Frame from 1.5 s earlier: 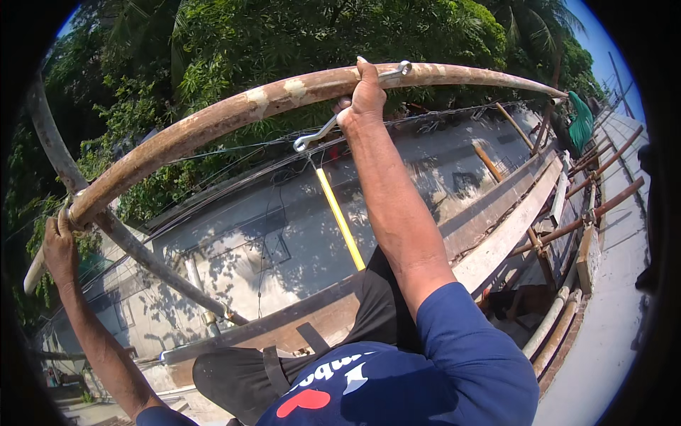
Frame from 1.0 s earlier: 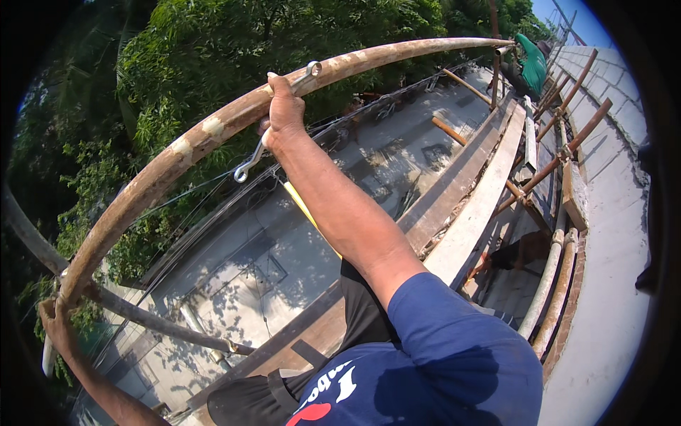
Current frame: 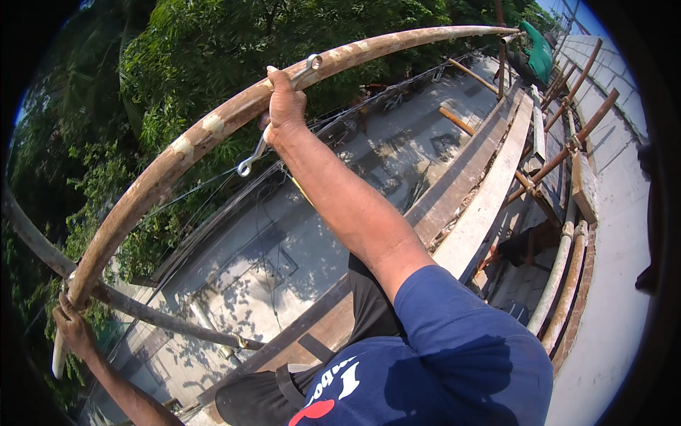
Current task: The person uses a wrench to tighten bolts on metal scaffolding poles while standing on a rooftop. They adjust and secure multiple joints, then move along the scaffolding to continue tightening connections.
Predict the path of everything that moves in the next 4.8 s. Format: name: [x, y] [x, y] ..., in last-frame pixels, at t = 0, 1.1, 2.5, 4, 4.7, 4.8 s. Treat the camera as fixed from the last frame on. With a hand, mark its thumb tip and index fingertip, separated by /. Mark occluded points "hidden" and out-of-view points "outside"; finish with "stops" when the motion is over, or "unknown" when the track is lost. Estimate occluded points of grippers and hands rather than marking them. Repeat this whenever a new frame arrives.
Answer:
silver double-ended ring wrench: [277, 114] [277, 113] [298, 124] [33, 249] [108, 312] [108, 313]
left hand: [62, 300]/[65, 306] [62, 297]/[65, 306] [85, 291]/[75, 282] [84, 285]/[78, 279] [94, 269]/[78, 274] [96, 265]/[79, 272]
right hand: [272, 68]/[274, 79] [270, 68]/[272, 81] [279, 66]/[272, 93] [45, 260]/[39, 251] [94, 309]/[105, 316] [96, 311]/[107, 318]

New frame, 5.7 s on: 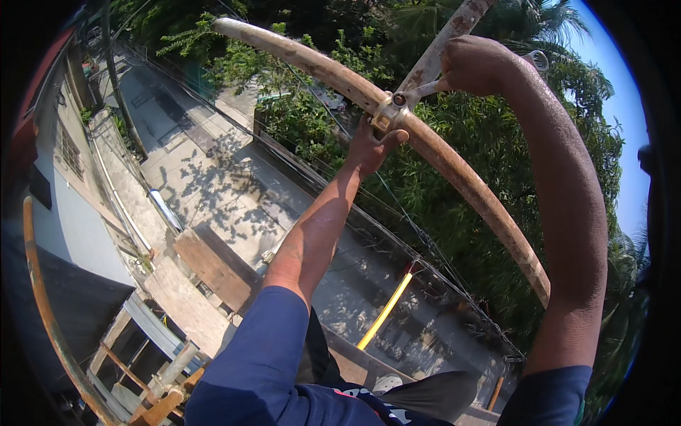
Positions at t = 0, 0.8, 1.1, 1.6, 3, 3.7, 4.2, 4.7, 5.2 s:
silver double-ended ring wrench: [468, 76] [397, 170] [462, 144] [463, 66] [453, 149] [389, 187] [473, 95] [471, 87] [465, 143]
left hand: [406, 136]/[376, 106] [399, 136]/[380, 114] [404, 136]/[382, 104] [405, 136]/[380, 103] [402, 133]/[388, 108] [400, 134]/[389, 113] [403, 135]/[382, 106] stops
right hand: [451, 81]/[459, 78] [396, 160]/[384, 178] [455, 135]/[456, 142] [439, 84]/[462, 74] [443, 151]/[454, 149] [389, 183]/[393, 199] [447, 94]/[467, 96] [448, 82]/[463, 82] [455, 148]/[472, 150]

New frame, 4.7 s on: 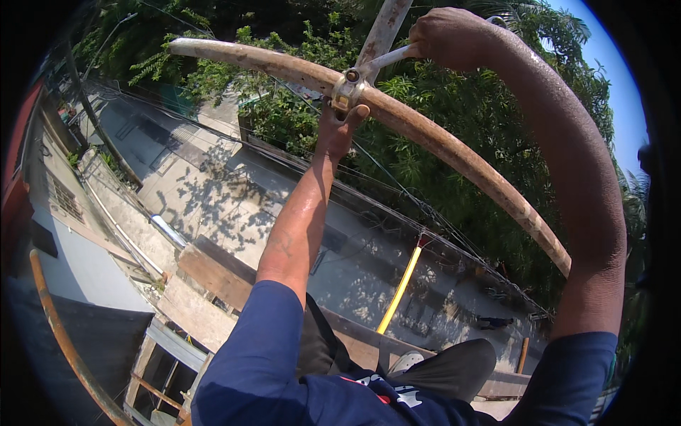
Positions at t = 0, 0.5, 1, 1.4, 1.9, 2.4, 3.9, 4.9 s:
silver double-ended ring wrench: [424, 47] [430, 105] [418, 134] [404, 132] [335, 138] [430, 98] [356, 150] [432, 73]
left hand: [367, 109]/[344, 84] [367, 109]/[345, 87] [365, 110]/[343, 86] [377, 118]/[349, 89] [374, 120]/[347, 95] [373, 118]/[346, 94] [376, 118]/[346, 99] [374, 117]/[339, 93]
right hand: [396, 48]/[414, 44] [420, 112]/[440, 111] [418, 145]/[426, 147] [398, 157]/[411, 162] [344, 149]/[325, 185] [442, 100]/[463, 120] [350, 151]/[349, 172] [440, 73]/[464, 75]

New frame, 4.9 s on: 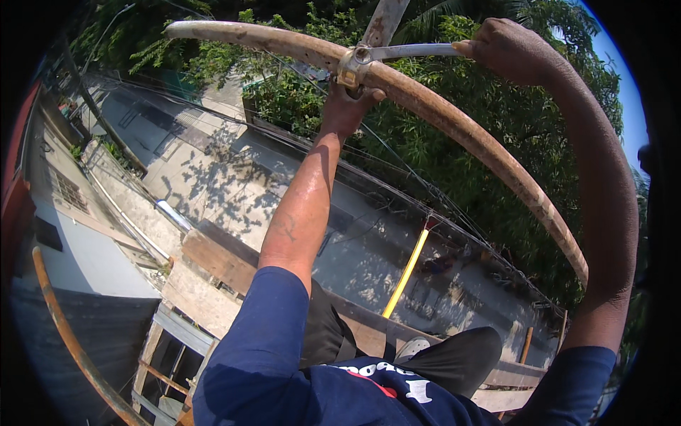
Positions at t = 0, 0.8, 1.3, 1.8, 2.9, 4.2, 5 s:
silver double-ended ring wrench: [445, 49] hidden hidden hidden [412, 124] [445, 67] [449, 55]
left hand: [383, 94]/[346, 70] [376, 90]/[351, 59] [376, 87]/[353, 58] [378, 89]/[356, 61] [386, 93]/[356, 70] stops

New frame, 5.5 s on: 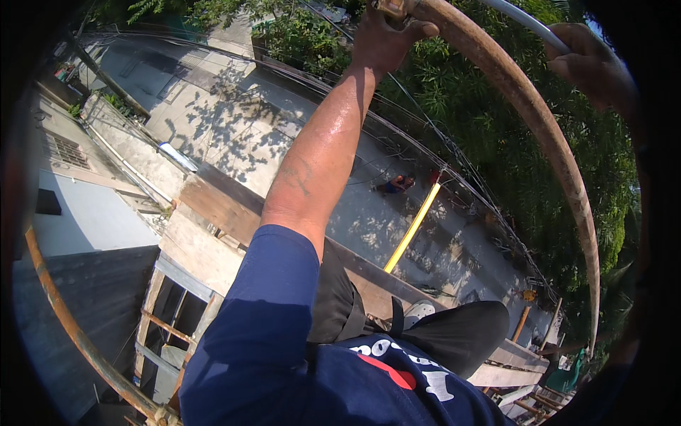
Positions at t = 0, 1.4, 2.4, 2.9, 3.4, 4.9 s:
silver double-ended ring wrench: [527, 21] [432, 66] [421, 100] [403, 71] [393, 63] [414, 53]
left hand: [433, 30]/outside [385, 14]/[370, 3] [371, 22]/[357, 10] [372, 30]/[357, 23] [371, 29]/[363, 27] [379, 34]/[355, 9]
right hand: [560, 65]/[550, 49] [431, 67]/[415, 105] [411, 124]/[410, 129] [396, 78]/[394, 87] [385, 66]/[384, 72] [414, 78]/[418, 63]

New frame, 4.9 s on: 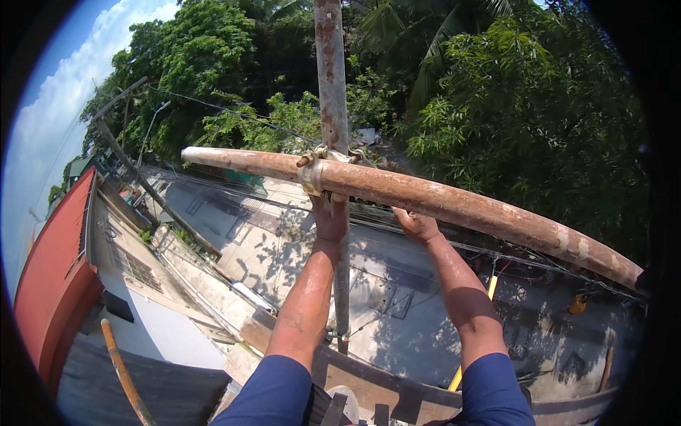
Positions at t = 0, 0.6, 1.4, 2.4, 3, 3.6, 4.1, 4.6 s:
silver double-ended ring wrench: [387, 187] [390, 190] [398, 187] [412, 158] [404, 190] [361, 206] [381, 194] [414, 162]
left hand: [342, 193]/[323, 175] [352, 193]/[338, 181] [330, 194]/[331, 183] [351, 191]/[337, 182] [327, 183]/[340, 175] [347, 189]/[344, 175] stops
right hand: [395, 210]/[394, 195] [392, 214]/[393, 201] [395, 203]/[395, 195] [417, 166]/[420, 160] [400, 202]/[403, 190] [355, 208]/[356, 212] [377, 212]/[377, 200] [418, 169]/[422, 164]

